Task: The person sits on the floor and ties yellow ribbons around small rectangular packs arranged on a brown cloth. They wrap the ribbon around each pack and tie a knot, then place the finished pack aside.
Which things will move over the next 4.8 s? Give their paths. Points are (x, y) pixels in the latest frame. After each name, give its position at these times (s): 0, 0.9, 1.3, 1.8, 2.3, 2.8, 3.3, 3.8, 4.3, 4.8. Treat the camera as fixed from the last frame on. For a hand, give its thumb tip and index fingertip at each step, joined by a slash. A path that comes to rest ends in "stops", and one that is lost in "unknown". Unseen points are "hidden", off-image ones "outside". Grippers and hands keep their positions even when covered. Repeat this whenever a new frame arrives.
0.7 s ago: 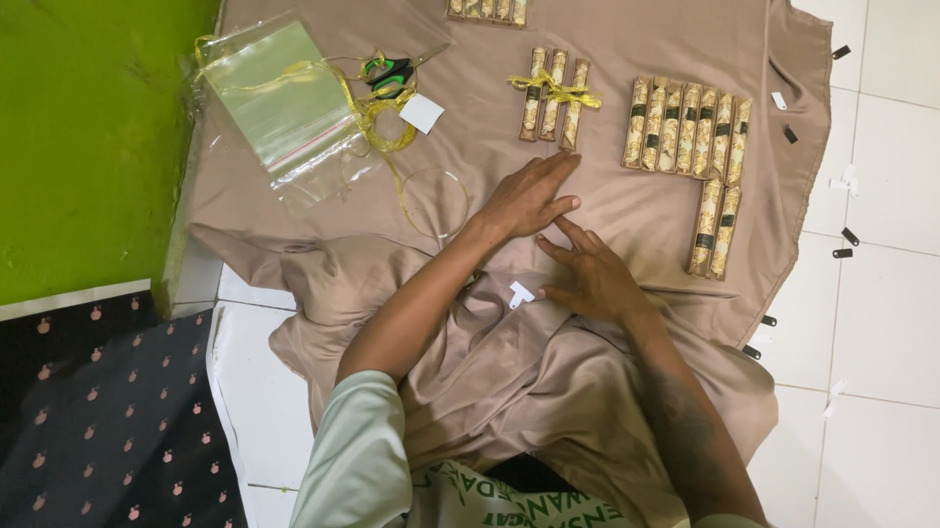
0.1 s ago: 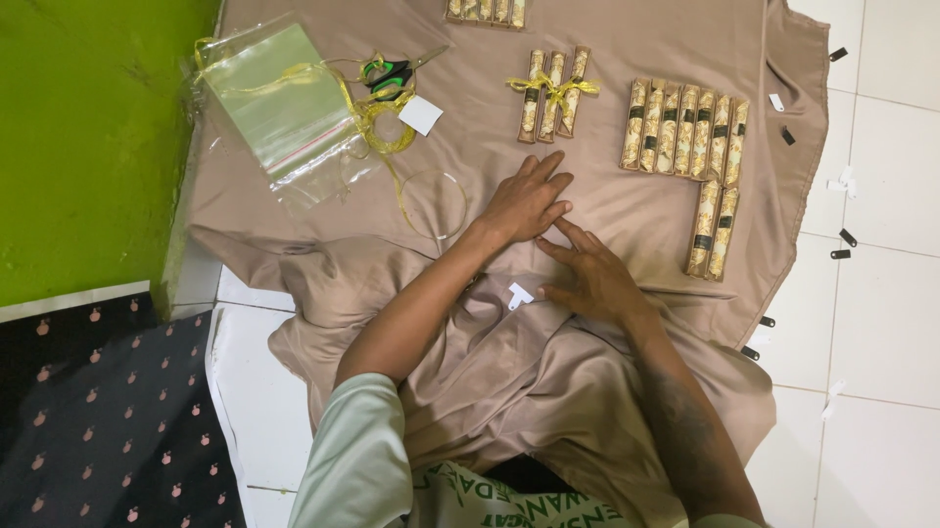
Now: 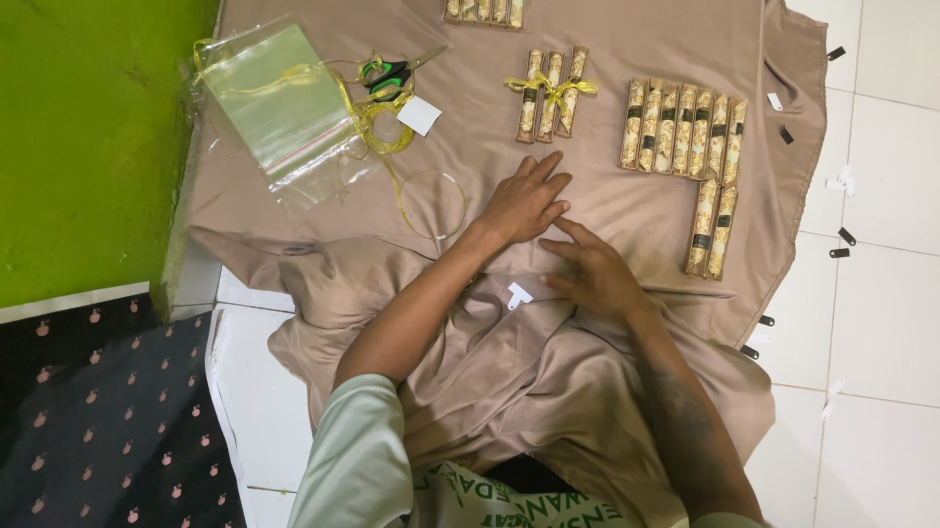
gold patterned pack with black band: (701, 227) (701, 227) (703, 219) (703, 222) (699, 221) (669, 220) (587, 232) (586, 228) (582, 227) (580, 238)
left hand: (565, 204)/(568, 179) (557, 218)/(565, 197) (557, 219)/(566, 197) (558, 220)/(565, 198) (558, 219)/(564, 199) (558, 219)/(565, 198) (570, 237)/(566, 227) (567, 235)/(568, 223) (566, 234)/(558, 217) (566, 240)/(560, 219)
right hand: (548, 285)/(539, 242) (667, 226)/(703, 207) (677, 233)/(705, 216) (680, 234)/(712, 211) (681, 234)/(701, 215) (657, 235)/(669, 212) (579, 245)/(573, 224) (579, 237)/(582, 222) (577, 238)/(580, 221) (578, 240)/(579, 233)

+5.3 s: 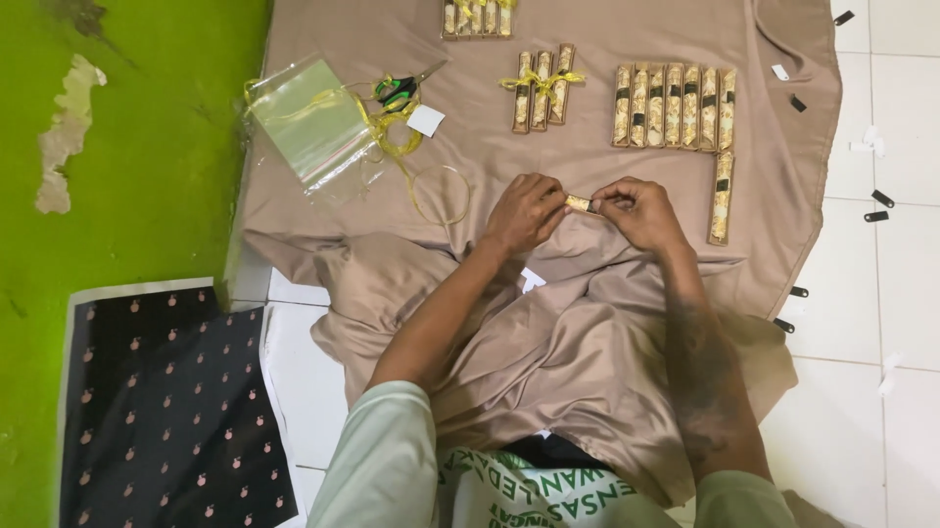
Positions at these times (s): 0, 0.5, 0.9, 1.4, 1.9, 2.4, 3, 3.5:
gold patterned pack with black band: (585, 205) (585, 205) (583, 205) (585, 201) (587, 197) (582, 201) (581, 202) (568, 196)

